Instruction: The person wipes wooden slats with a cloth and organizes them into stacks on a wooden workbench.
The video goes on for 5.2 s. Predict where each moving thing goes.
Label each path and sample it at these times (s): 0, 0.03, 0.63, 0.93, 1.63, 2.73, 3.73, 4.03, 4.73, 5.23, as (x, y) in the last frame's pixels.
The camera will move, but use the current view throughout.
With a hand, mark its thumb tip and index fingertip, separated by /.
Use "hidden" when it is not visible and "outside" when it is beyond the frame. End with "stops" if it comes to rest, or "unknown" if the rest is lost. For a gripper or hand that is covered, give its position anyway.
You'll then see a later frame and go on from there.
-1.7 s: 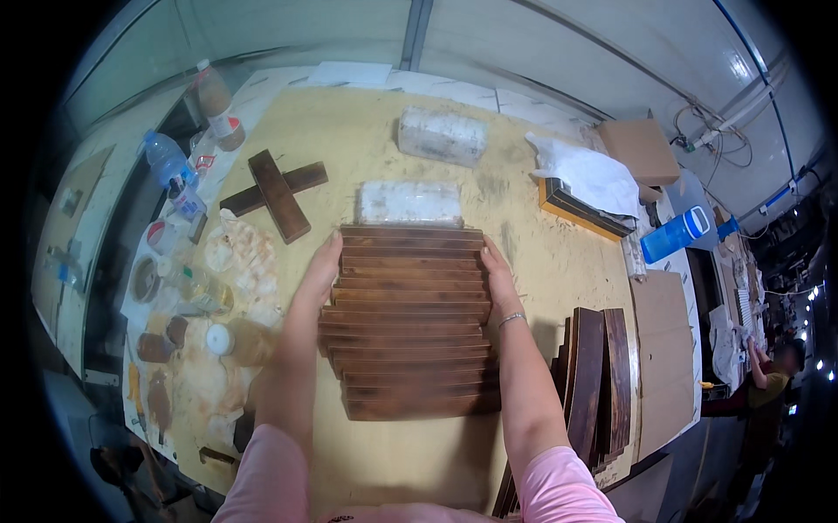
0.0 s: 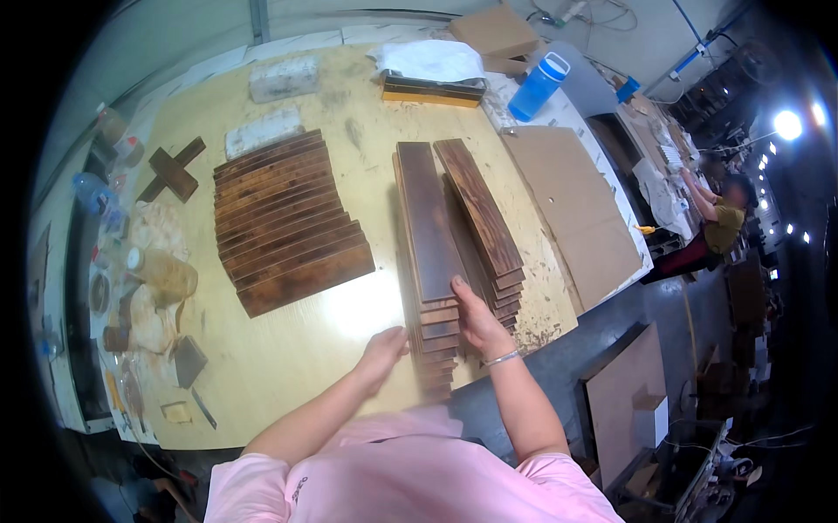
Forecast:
stack of dark brown wooden slats: (427, 255) (428, 256) (416, 269) (414, 291) (402, 358) (331, 319) stops
left hand: (404, 329)/(411, 336) (405, 331)/(412, 338) (406, 366)/(414, 384) (401, 397)/(414, 400) (369, 457)/(360, 419) (254, 316)/(225, 286) (240, 285)/(230, 274) (233, 273)/(236, 266) (237, 321)/(246, 310) (240, 334)/(242, 323)
right hand: (453, 277)/(433, 282) (453, 278)/(433, 283) (442, 287)/(418, 289) (437, 310)/(412, 312) (427, 414)/(410, 385) (306, 386)/(302, 414) (360, 227)/(377, 202) (348, 224)/(361, 201) (362, 256)/(367, 236) (383, 265)/(396, 239)

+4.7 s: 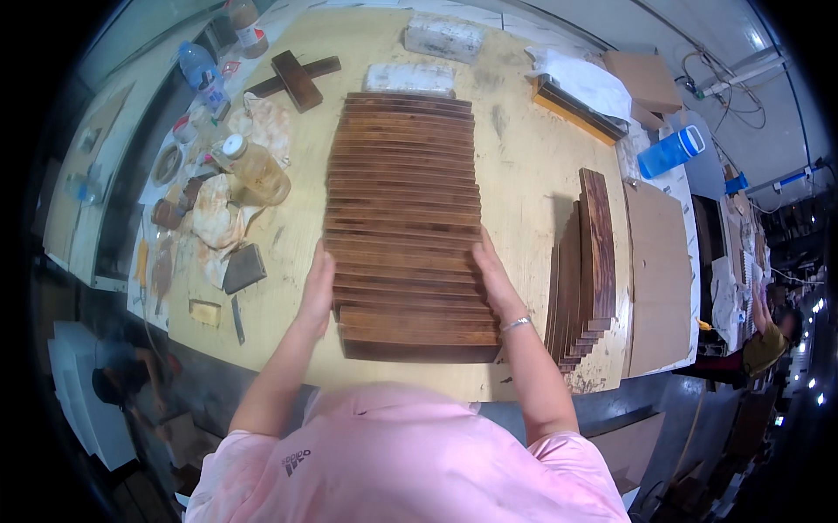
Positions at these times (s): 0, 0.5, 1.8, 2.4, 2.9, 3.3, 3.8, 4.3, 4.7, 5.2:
left hand: (319, 250)/(328, 241) (316, 263)/(318, 252) outside/(457, 506) outside/(512, 521) outside/(507, 498) (484, 432)/(496, 394) (397, 144)/(381, 108) unknown
right hand: (475, 241)/(481, 224) (491, 259)/(506, 238) (480, 312)/(492, 283) (481, 314)/(496, 286) (480, 315)/(494, 287) (495, 299)/(514, 276) (431, 152)/(456, 120) (424, 132)/(446, 105) (444, 118)/(471, 98) (442, 114)/(469, 93)

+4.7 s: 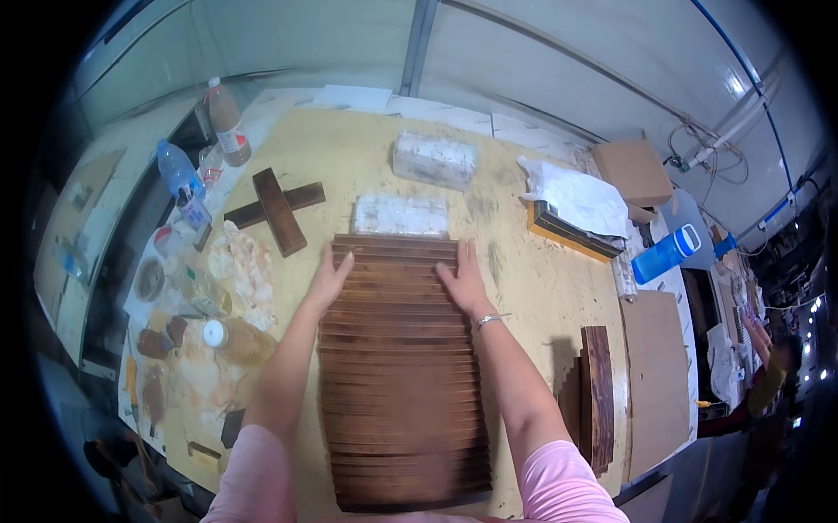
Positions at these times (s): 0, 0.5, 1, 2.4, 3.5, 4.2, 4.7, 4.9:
stack of dark brown wooden slats: (591, 399) (591, 399) (591, 399) (591, 399) (581, 407) (536, 411) (500, 439) (500, 436)
left hand: (350, 259)/(323, 237) (352, 258)/(328, 236) (334, 305)/(317, 284) (394, 515)/(378, 457) (473, 522)/(476, 486) (525, 472)/(531, 467) (487, 520)/(485, 508) outside/(479, 515)
right hand: (435, 266)/(462, 238) (433, 260)/(459, 231) (444, 298)/(469, 270) (450, 465)/(477, 422) (598, 451)/(611, 434) (571, 462)/(547, 437) (541, 483)/(520, 460) (537, 475)/(528, 441)

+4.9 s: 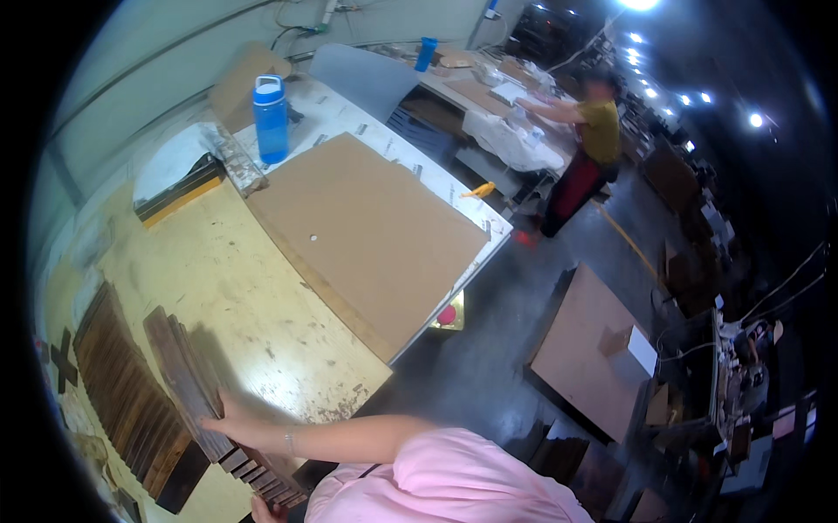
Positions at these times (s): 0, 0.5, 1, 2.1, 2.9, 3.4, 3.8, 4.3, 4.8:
stack of dark brown wooden slats: (203, 399) (187, 393) (221, 394) (246, 466) (189, 474) (187, 476) (185, 480) (181, 465) (181, 465)
left hand: (258, 489)/(265, 478) (250, 466)/(259, 459) (248, 464)/(253, 456) (245, 522)/(219, 485) (230, 515)/(192, 476) (230, 518)/(187, 479) (136, 485)/(139, 479) (112, 397)/(93, 386) (104, 369)/(88, 362)
right hand: (202, 418)/(219, 388) (200, 428)/(215, 394) (227, 431)/(229, 395) (270, 512)/(258, 494) (229, 522)/outside (208, 433)/(196, 394) (159, 413)/(158, 375) (129, 376)/(117, 333) (118, 352)/(110, 319)

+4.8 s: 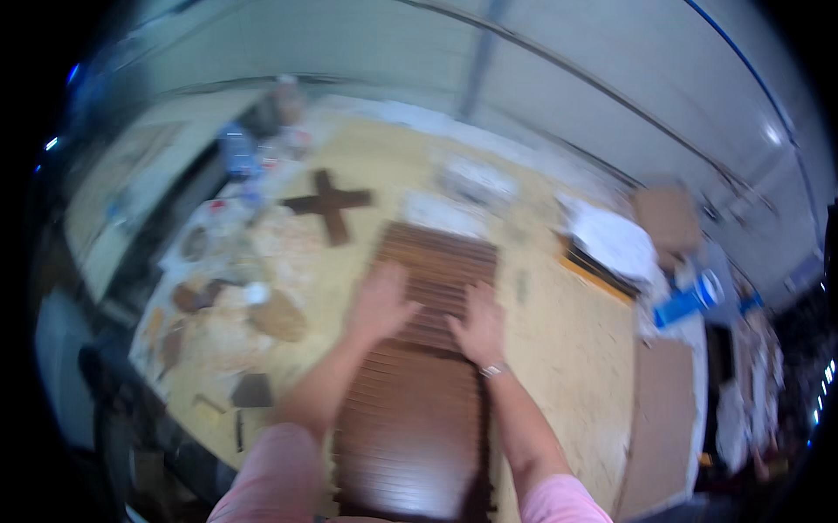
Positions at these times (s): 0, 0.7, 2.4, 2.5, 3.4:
left hand: (417, 304)/(400, 268) (483, 313)/(476, 281) unknown
right hand: (451, 318)/(474, 287) (511, 335)/(532, 311) (440, 357)/(476, 328) (441, 357)/(476, 328) (436, 353)/(472, 322)

